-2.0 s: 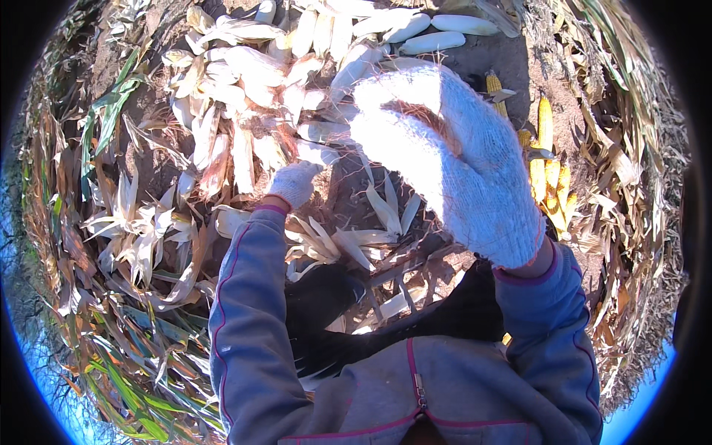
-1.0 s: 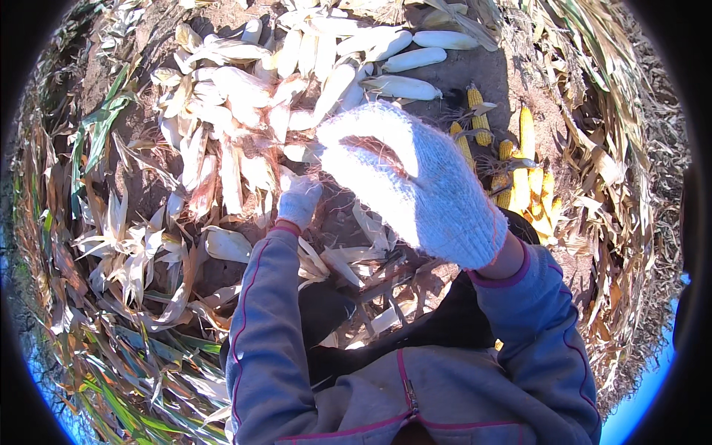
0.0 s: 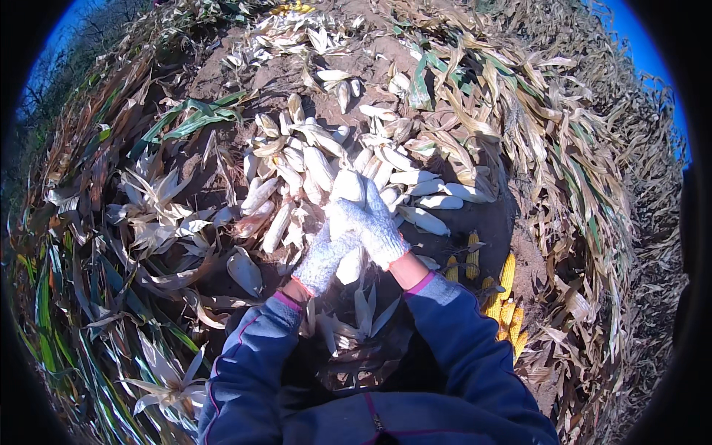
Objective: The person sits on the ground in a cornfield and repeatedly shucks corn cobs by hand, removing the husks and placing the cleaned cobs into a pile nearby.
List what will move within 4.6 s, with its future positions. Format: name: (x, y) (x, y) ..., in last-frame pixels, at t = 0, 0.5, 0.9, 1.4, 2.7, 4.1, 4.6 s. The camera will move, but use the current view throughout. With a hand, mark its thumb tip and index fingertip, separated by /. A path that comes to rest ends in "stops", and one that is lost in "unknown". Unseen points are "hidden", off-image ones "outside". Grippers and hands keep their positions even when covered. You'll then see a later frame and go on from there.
large ear of corn: (348, 206) (341, 209) (340, 209) (335, 228) (323, 225) (350, 210) (329, 229)
left hand: (355, 237)/(350, 215) (356, 239)/(334, 206) (354, 239)/(333, 209) (337, 218)/(339, 208) (301, 192)/(312, 188) (301, 195)/(309, 183) (308, 195)/(329, 189)
right hand: (344, 198)/(348, 175) (363, 192)/(363, 182) (370, 189)/(370, 187) (353, 206)/(349, 201) (322, 262)/(339, 227) (343, 231)/(338, 217) (324, 250)/(323, 223)

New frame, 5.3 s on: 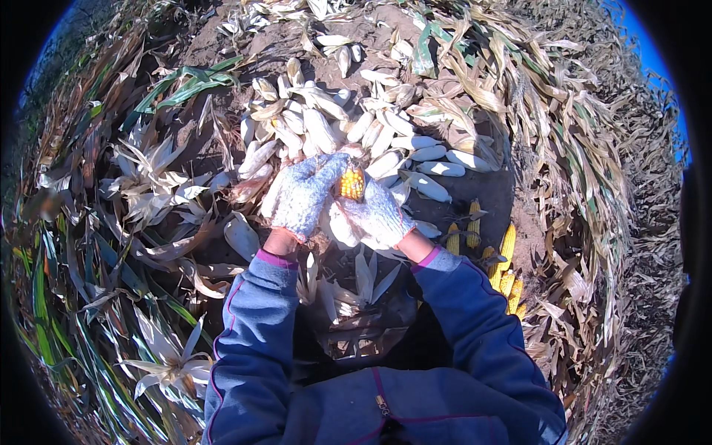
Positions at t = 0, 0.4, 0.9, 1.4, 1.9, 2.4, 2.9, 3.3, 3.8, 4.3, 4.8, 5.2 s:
large ear of corn: (352, 186) (356, 179) (422, 150) (401, 149) (333, 182) (323, 184) (347, 202) (332, 190) (324, 190) (337, 200) (372, 215) (325, 185)
left hand: (337, 167)/(342, 160) (322, 157)/(328, 160) (280, 152)/(285, 150) (350, 190)/(363, 182) (312, 160)/(321, 143) (309, 161)/(317, 151) (343, 184)/(355, 177) (327, 176)/(340, 170) (321, 169)/(335, 156) (329, 175)/(343, 165) (367, 233)/(374, 200) (320, 172)/(331, 167)
right hand: (335, 202)/(343, 178) (337, 193)/(341, 176) (437, 132)/(424, 128) (382, 150)/(384, 143) (354, 185)/(352, 157) (351, 197)/(353, 187) (404, 154)/(400, 149) (450, 134)/(449, 125) (350, 217)/(337, 205) (361, 182)/(357, 176) (445, 136)/(445, 130) (414, 152)/(412, 142)

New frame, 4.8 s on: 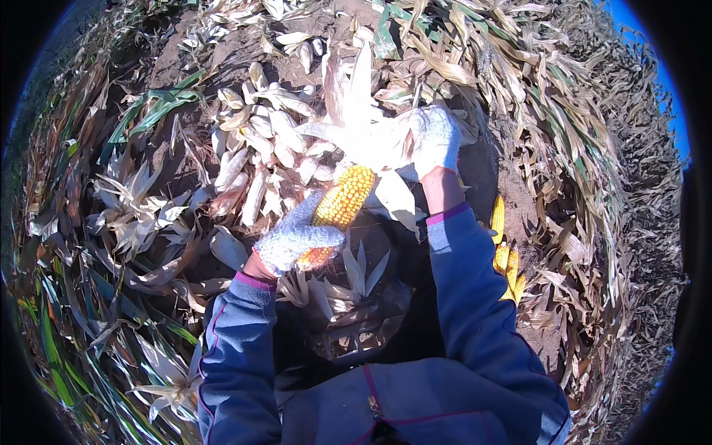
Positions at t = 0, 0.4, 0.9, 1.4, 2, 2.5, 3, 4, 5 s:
large ear of corn: (339, 211) (289, 188) (273, 188) (287, 199) (316, 213) (323, 209) (344, 184) (336, 195) (320, 213)
left hand: (336, 231)/(341, 195) (280, 176)/(293, 168) (255, 168)/(277, 164) (257, 167)/(281, 156) (314, 206)/(324, 194) (304, 182)/(322, 175) (260, 190)/(248, 158) (351, 214)/(323, 179) (334, 210)/(327, 187)
right hand: (408, 117)/(408, 111) (370, 140)/(367, 130) (313, 222)/(314, 203) (333, 176)/(331, 166) (427, 114)/(420, 108) (322, 158)/(307, 161) (353, 139)/(340, 137) (343, 153)/(334, 149) (326, 163)/(338, 144)

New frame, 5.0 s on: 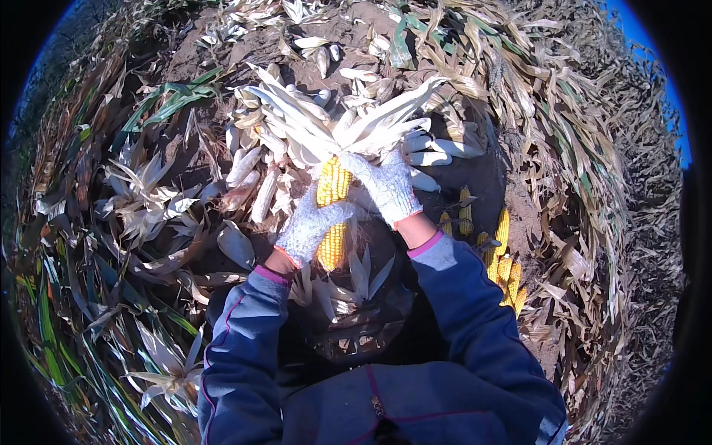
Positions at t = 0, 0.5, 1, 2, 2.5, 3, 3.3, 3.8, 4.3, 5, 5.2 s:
large ear of corn: (333, 211) (343, 202) (349, 220) (353, 223) (361, 240) (268, 251) (250, 230) (377, 188) (485, 221) stops
bunch of pale corn husks: hidden hidden hidden (410, 117) (415, 104) (303, 166) (279, 261) (313, 282) (295, 274) (267, 261) (267, 261)
left hand: (346, 208)/(341, 187) (358, 214)/(329, 187) (367, 234)/(338, 192) (371, 228)/(371, 216) (367, 253)/(379, 234) (272, 285)/(292, 239) (271, 241)/(282, 219) (424, 201)/(417, 195) (400, 220)/(400, 214) (394, 231)/(399, 220) (405, 230)/(411, 217)
right hand: (341, 164)/(353, 146) (338, 168)/(336, 162) (359, 157)/(344, 152) (389, 134)/(379, 141) (395, 128)/(376, 133) (339, 218)/(349, 203) (308, 285)/(304, 276) (281, 323)/(276, 303) (316, 341)/(311, 330) (357, 328)/(355, 320) (362, 323)/(362, 311)

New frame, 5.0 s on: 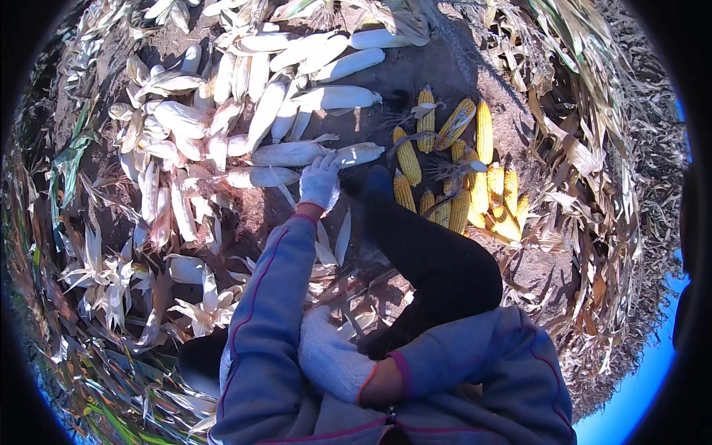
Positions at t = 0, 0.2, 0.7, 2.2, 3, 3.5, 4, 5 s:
slender ear of corn in pale husk: (355, 156) (356, 155) (355, 158) (142, 217) (160, 238) (160, 249) (162, 257) (157, 272)
left hand: (337, 176)/(338, 160) (352, 166)/(353, 147) (355, 161)/(354, 153) (152, 244)/(146, 208) (144, 248)/(145, 224) (142, 249)/(152, 235) (130, 256)/(139, 232) (149, 267)/(132, 256)
right hand: (320, 355)/(317, 340) (325, 340)/(322, 323) (333, 337)/(330, 322) (176, 243)/(156, 171) (193, 252)/(199, 188) (196, 258)/(156, 217) (198, 260)/(153, 225) (188, 295)/(160, 238)

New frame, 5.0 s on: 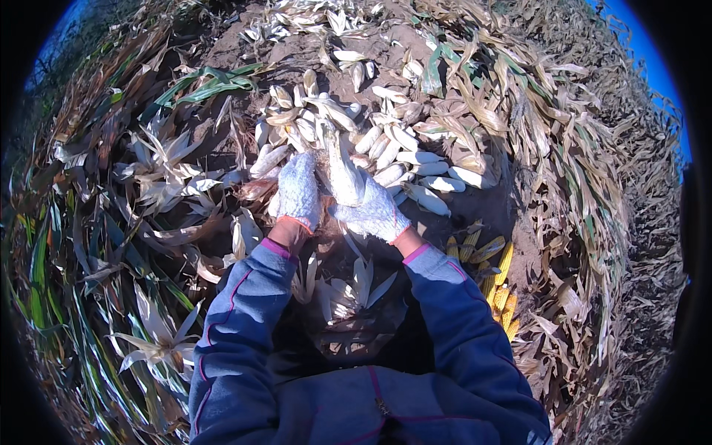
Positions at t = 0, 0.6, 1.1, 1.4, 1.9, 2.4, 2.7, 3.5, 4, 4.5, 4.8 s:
slender ear of corn in pale husk: (344, 176) (352, 193) (409, 184) (370, 175) (348, 179) (350, 178) (347, 184) (325, 187) (299, 174) (337, 169) (341, 173)
left hand: (322, 174)/(316, 160) (333, 169)/(345, 164) (330, 229)/(333, 225) (358, 216)/(362, 190) (359, 202)/(356, 179) (361, 207)/(356, 181) (357, 215)/(347, 182) (298, 148)/(314, 160) (278, 130)/(288, 142) (310, 148)/(321, 141) (319, 151)/(322, 146)
right hand: (331, 208)/(341, 170) (372, 152)/(362, 163) (445, 146)/(435, 145) (360, 172)/(351, 161) (356, 169)/(356, 164) (362, 168)/(365, 174) (356, 177)/(360, 175) (365, 161)/(351, 166) (319, 204)/(329, 200) (328, 215)/(334, 186) (333, 214)/(343, 190)

